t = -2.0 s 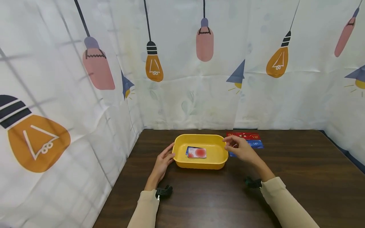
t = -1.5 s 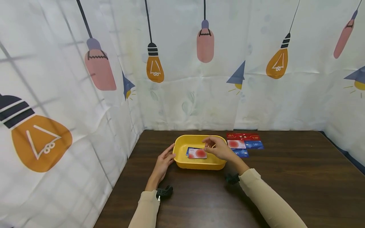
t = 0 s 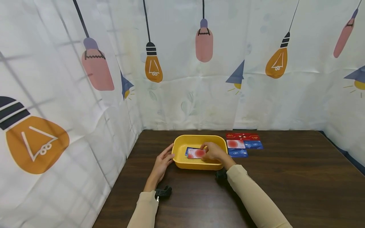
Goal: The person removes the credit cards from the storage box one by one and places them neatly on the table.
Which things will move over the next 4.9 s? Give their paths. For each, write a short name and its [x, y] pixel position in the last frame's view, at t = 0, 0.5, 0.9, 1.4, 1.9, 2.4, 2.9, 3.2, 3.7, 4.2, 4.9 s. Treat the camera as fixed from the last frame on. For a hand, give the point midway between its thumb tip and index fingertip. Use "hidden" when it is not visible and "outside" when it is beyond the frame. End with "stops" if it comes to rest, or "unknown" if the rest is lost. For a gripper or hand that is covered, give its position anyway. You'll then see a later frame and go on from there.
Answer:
white card with red spot: [197, 153] [197, 152] [197, 150] [197, 145] [196, 142] [208, 139] [228, 141] [239, 142] [250, 146] [256, 149] [259, 153]
right hand: [196, 156] [196, 155] [195, 151] [195, 145] [195, 142] [208, 138] [228, 141] [240, 142] [251, 146] [257, 149] [260, 153]

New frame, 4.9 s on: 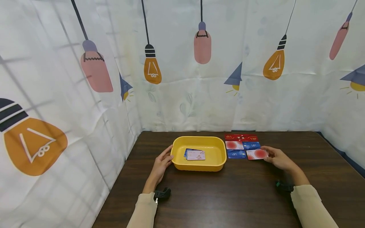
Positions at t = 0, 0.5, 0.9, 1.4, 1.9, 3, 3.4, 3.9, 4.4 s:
right hand: [259, 154] [257, 155] [257, 156] [256, 157] [256, 157] [245, 148] [218, 152] [194, 152] [193, 157]

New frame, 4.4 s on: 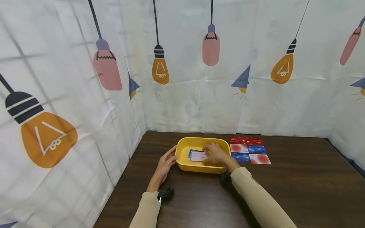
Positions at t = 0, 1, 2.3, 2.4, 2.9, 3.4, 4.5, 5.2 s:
pale pink card: [199, 156] [200, 157] [199, 150] [199, 149] [204, 147] [212, 151] [237, 161] [246, 165]
right hand: [197, 158] [198, 160] [196, 153] [195, 152] [201, 148] [208, 152] [235, 163] [245, 166]

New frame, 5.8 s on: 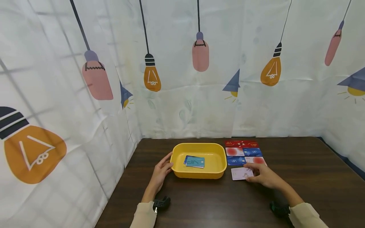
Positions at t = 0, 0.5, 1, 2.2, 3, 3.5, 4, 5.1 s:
right hand: [240, 175] [239, 176] [236, 174] [237, 175] [231, 167] [204, 162] [191, 158] [193, 164]

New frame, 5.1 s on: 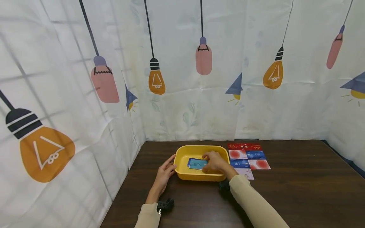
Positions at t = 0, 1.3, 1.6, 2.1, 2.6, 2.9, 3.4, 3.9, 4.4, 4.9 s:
teal VIP card: [198, 164] [198, 163] [198, 162] [198, 160] [197, 154] [199, 151] [209, 151] [223, 157] [237, 161] [250, 164]
right hand: [197, 166] [196, 167] [196, 165] [196, 161] [196, 155] [198, 151] [209, 153] [224, 158] [238, 161] [251, 165]

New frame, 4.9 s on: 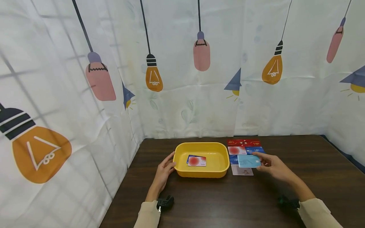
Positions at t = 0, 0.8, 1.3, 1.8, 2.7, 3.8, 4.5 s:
teal VIP card: [249, 161] [259, 165] [261, 169] stops
right hand: [250, 162] [259, 165] [263, 168] [265, 170] [265, 172] [265, 173] [261, 166]

